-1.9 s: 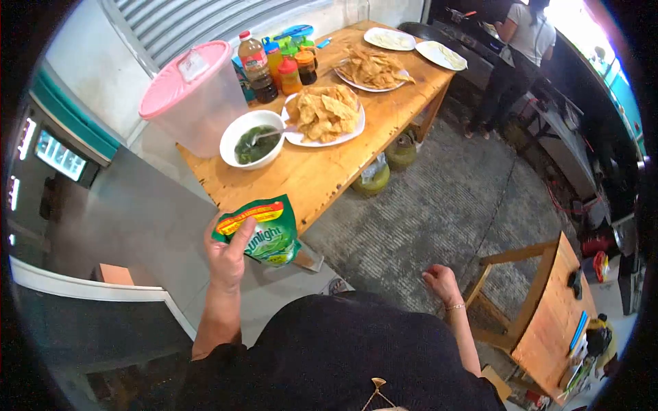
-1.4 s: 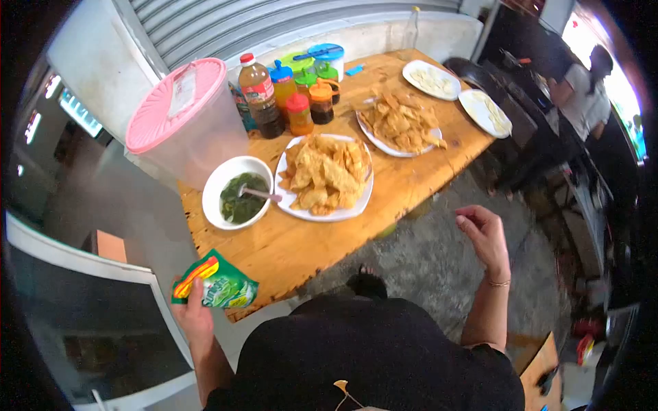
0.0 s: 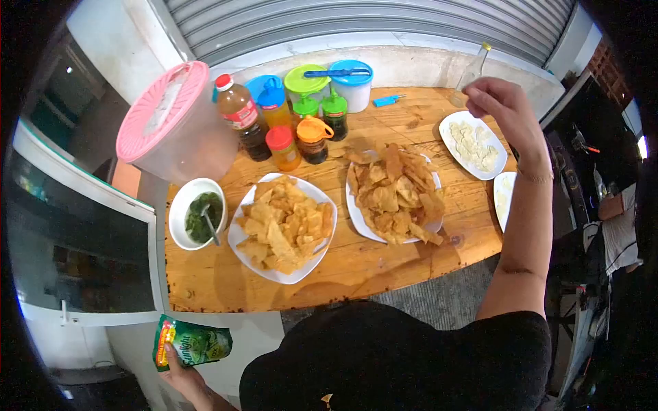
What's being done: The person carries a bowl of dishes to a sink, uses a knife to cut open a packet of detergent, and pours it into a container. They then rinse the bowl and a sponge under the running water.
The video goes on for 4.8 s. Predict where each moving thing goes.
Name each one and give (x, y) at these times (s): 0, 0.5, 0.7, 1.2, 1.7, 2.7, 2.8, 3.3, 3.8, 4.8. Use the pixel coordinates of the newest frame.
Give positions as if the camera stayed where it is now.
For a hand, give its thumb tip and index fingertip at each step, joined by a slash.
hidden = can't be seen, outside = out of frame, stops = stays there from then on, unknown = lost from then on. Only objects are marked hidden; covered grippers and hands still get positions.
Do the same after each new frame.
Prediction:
green Sunlight detergent pouch: (193, 343) (205, 350) (208, 361) (213, 352) (216, 351) (215, 383) (211, 388) outside outside outside
left hand: (166, 344)/(165, 336) (176, 355)/(175, 348) (182, 367)/(181, 363) (184, 357)/(184, 353) (192, 356)/(192, 358) (206, 385)/(209, 388) (202, 390)/(205, 393) outside outside outside
right hand: (471, 91)/(469, 95) (394, 60)/(391, 65) (387, 51)/(383, 54) (385, 102)/(379, 96) (337, 40)/(339, 43) (189, 221)/(197, 205) (187, 297)/(190, 276) (194, 407)/(187, 402) outside/(177, 410) outside

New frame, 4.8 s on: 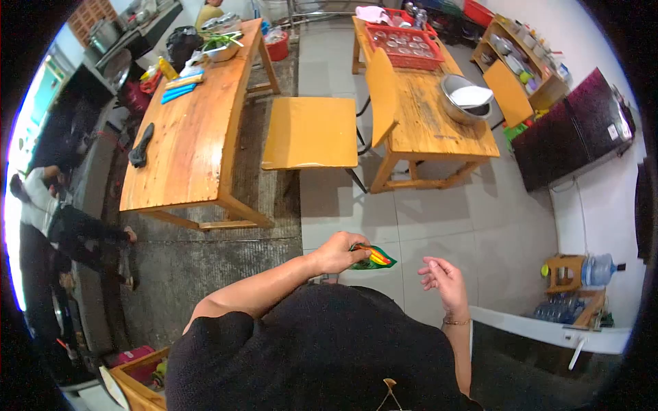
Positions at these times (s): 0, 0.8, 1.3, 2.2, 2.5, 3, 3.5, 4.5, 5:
green Sunlight detergent pouch: (371, 258) (449, 167) (457, 118) (481, 82) (514, 101) (532, 90) (535, 64) (498, 26) (482, 14)
steel bowl with white plate: (465, 100) (465, 100) (465, 100) (496, 139) (541, 169) (556, 174) (555, 139) (514, 64) (495, 32)
left hand: (370, 250)/(369, 250) (444, 156)/(441, 159) (450, 105)/(446, 107) (478, 71)/(475, 72) (512, 84)/(507, 84) (532, 78)/(527, 76) (534, 57)/(531, 53) (497, 21)/(494, 20) (480, 10)/(479, 9)
right hand: (433, 260)/(425, 257) (508, 162)/(499, 167) (488, 118)/(481, 132) (507, 163)/(501, 162) (547, 194)/(542, 191) (559, 196)/(555, 195) (556, 162)/(556, 160) (523, 78)/(519, 78) (504, 42)/(502, 44)

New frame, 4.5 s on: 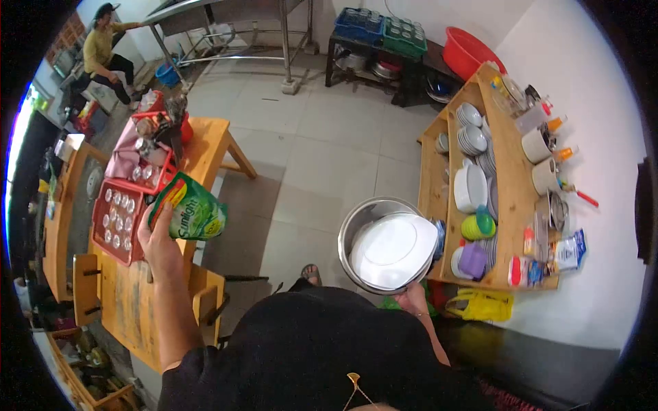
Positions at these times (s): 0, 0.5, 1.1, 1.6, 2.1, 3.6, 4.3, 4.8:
green Sunlight detergent pouch: (191, 210) (266, 101) (249, 34) (242, 23) (215, 25) (192, 24) (190, 21) (165, 21)
steel bowl with white plate: (388, 246) (412, 129) (369, 20) outside outside outside stops
left hand: (165, 202)/(166, 194) (243, 92)/(241, 92) (237, 30)/(237, 30) (230, 21)/(230, 21) (204, 24)/(204, 24) (184, 24)/(184, 24) (183, 21)/(183, 22) (160, 20)/(160, 21)
right hand: (405, 278)/(399, 271) (436, 149)/(430, 152) (394, 21)/(387, 26) outside outside outside outside (229, 3)/(236, 6)

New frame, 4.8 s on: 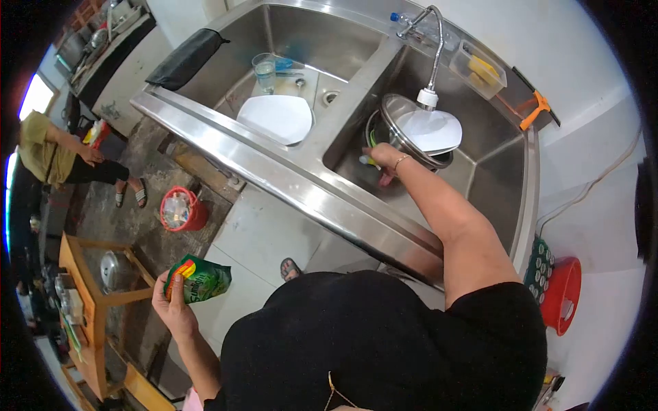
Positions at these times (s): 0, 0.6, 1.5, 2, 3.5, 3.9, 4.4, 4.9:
green Sunlight detergent pouch: (198, 279) (168, 200) (339, 113) (325, 106) (305, 72) (310, 86) (312, 87) (339, 92)
kitchen knife with green and grey handle: (372, 160) (426, 167) (440, 90) (391, 67) (391, 56) (410, 71) (404, 75) (413, 76)
left hand: (177, 273)/(178, 269) (141, 183)/(143, 177) (337, 71)/(343, 72) (306, 74)/(314, 79) (305, 33)/(313, 22) (342, 63)/(339, 66) (340, 66)/(333, 63) (328, 69)/(335, 76)
right hand: (364, 149)/(374, 158) (465, 182)/(447, 167) (431, 105)/(424, 98) (360, 75)/(367, 77) (356, 64)/(362, 69) (403, 75)/(394, 84) (372, 78)/(376, 78) (387, 79)/(392, 80)

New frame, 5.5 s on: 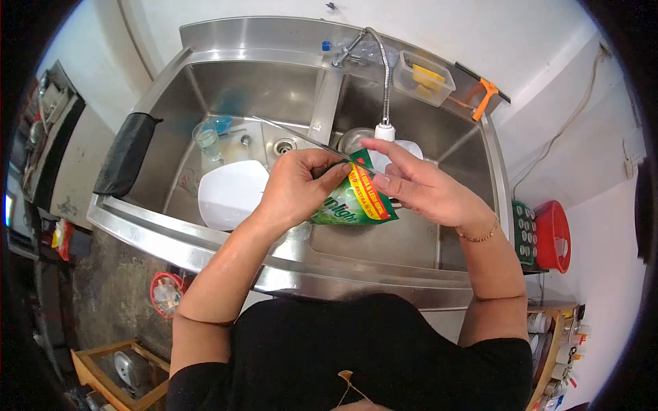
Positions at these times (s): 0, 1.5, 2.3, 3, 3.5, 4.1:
green Sunlight detergent pouch: (350, 195) (336, 197) (338, 198) (337, 197) (339, 200) (297, 182)
kitchen knife with green and grey handle: (344, 157) (338, 173) (339, 174) (343, 174) (337, 178) (366, 121)
left hand: (344, 168)/(344, 166) (334, 183)/(339, 179) (326, 181)/(329, 180) (326, 181)/(329, 174) (326, 188)/(333, 180) (303, 145)/(309, 153)
right hand: (380, 175)/(365, 145) (347, 183)/(349, 173) (347, 179)/(340, 171) (355, 179)/(338, 172) (353, 183)/(335, 175) (360, 131)/(340, 141)

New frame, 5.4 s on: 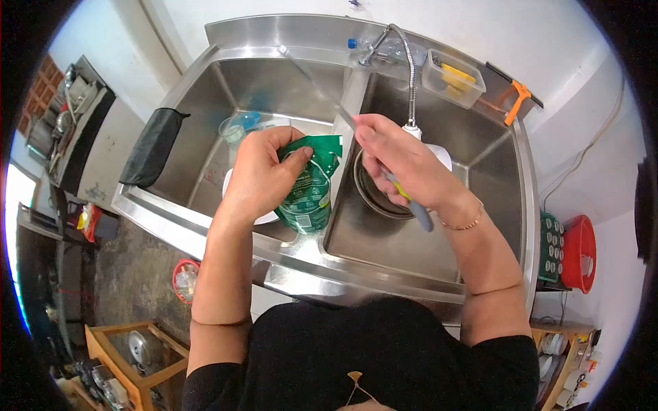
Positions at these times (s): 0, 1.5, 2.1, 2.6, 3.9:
green Sunlight detergent pouch: (307, 183) (339, 189) (321, 189) (331, 178) (334, 186)
kitchen knife with green and grey handle: (357, 130) (332, 175) (357, 184) (351, 182) (395, 161)
left hand: (308, 152)/(307, 150) (326, 184)/(324, 187) (325, 161)/(324, 159) (346, 189)/(320, 154) (347, 201)/(331, 167)
right hand: (359, 141)/(353, 137) (347, 183)/(342, 173) (384, 207)/(362, 162) (372, 197)/(349, 179) (388, 175)/(376, 177)

